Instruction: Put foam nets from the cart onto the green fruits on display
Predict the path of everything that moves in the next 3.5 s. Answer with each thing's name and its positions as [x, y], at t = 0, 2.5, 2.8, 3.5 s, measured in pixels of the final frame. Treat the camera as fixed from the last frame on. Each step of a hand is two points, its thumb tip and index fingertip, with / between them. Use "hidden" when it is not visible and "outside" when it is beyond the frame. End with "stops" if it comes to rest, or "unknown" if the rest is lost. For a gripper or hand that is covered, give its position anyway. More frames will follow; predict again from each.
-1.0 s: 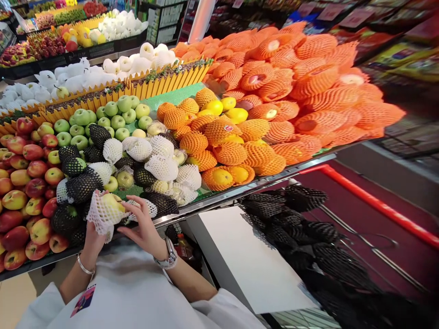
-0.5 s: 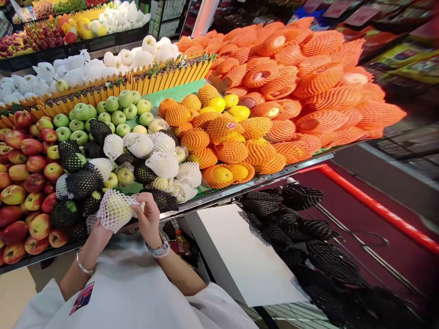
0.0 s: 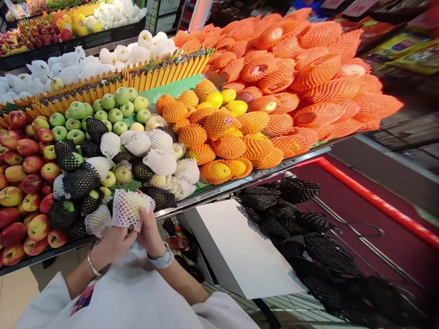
pale fruit in white foam net: [132, 209] [154, 208] [145, 208] hidden
left hand: [135, 230]/[136, 224] [154, 217]/[160, 209] [161, 232]/[166, 230] [126, 231]/[133, 228]

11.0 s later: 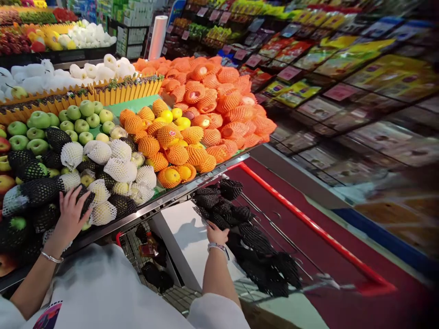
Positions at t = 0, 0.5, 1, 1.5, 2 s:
black foam net: [84, 200] [69, 206] stops
black foam net: [218, 219] [221, 223] [104, 214] [90, 222] [98, 228]
left hand: [89, 207]/[89, 193] [100, 220]/[110, 215] [88, 223]/[86, 196] [76, 219]/[85, 219] [87, 238]/[101, 234]
right hand: [211, 219]/[210, 219] [204, 220]/[214, 212] [123, 240]/[112, 235] [108, 238]/[99, 237] [98, 231]/[100, 230]

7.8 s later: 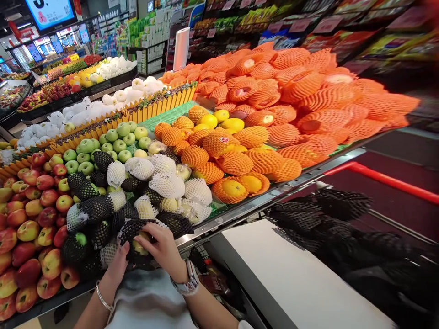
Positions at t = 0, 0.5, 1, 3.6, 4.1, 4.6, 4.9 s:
black foam net: [136, 241] [125, 233] [133, 240] [134, 197] [134, 195] [129, 194] [129, 194]
pale green fruit: [141, 244] [126, 228] [138, 239] [134, 197] [134, 195] [129, 194] [129, 194]
black foam net: hidden hidden hidden hidden hidden [197, 268] [144, 221]
left hand: [129, 240]/[136, 235] [109, 224]/[121, 222] [118, 234]/[127, 229] [141, 204]/[132, 186] [142, 205]/[131, 186] [173, 240]/[171, 222] [145, 230]/[132, 208]
right hand: [135, 234]/[138, 238] [135, 248]/[131, 239] [131, 262]/[140, 217] unknown

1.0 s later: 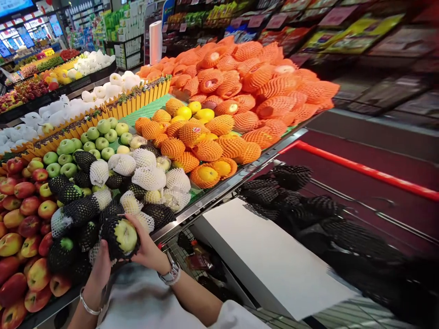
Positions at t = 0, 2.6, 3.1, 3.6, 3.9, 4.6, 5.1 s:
black foam net: [119, 238] [119, 194] [120, 193] [113, 192] stops
pale green fruit: [124, 236] [119, 194] [120, 193] [113, 192] stops
black foam net: hidden hidden hidden [180, 254] [127, 218] [97, 219] [96, 218]
left hand: [103, 233]/[114, 227] [126, 201]/[116, 184] [128, 201]/[116, 184] [154, 232]/[152, 215] [128, 226]/[115, 206] [89, 220]/[85, 218] [81, 224]/[77, 227]

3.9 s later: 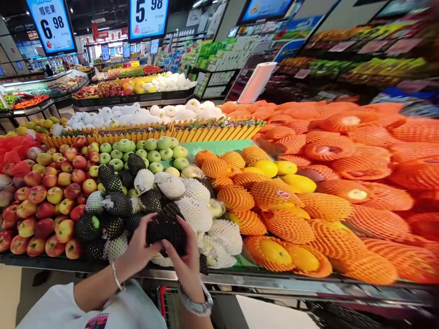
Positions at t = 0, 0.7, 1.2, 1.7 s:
black foam net: [167, 230] [138, 214] [134, 213] [145, 229]
left hand: [166, 239]/[157, 213] [130, 211]/[127, 207] [124, 209]/[118, 210] [143, 238]/[132, 211]
right hand: [168, 236]/[174, 218] [159, 232]/[167, 214] [153, 229]/[150, 220] [152, 230]/[154, 217]

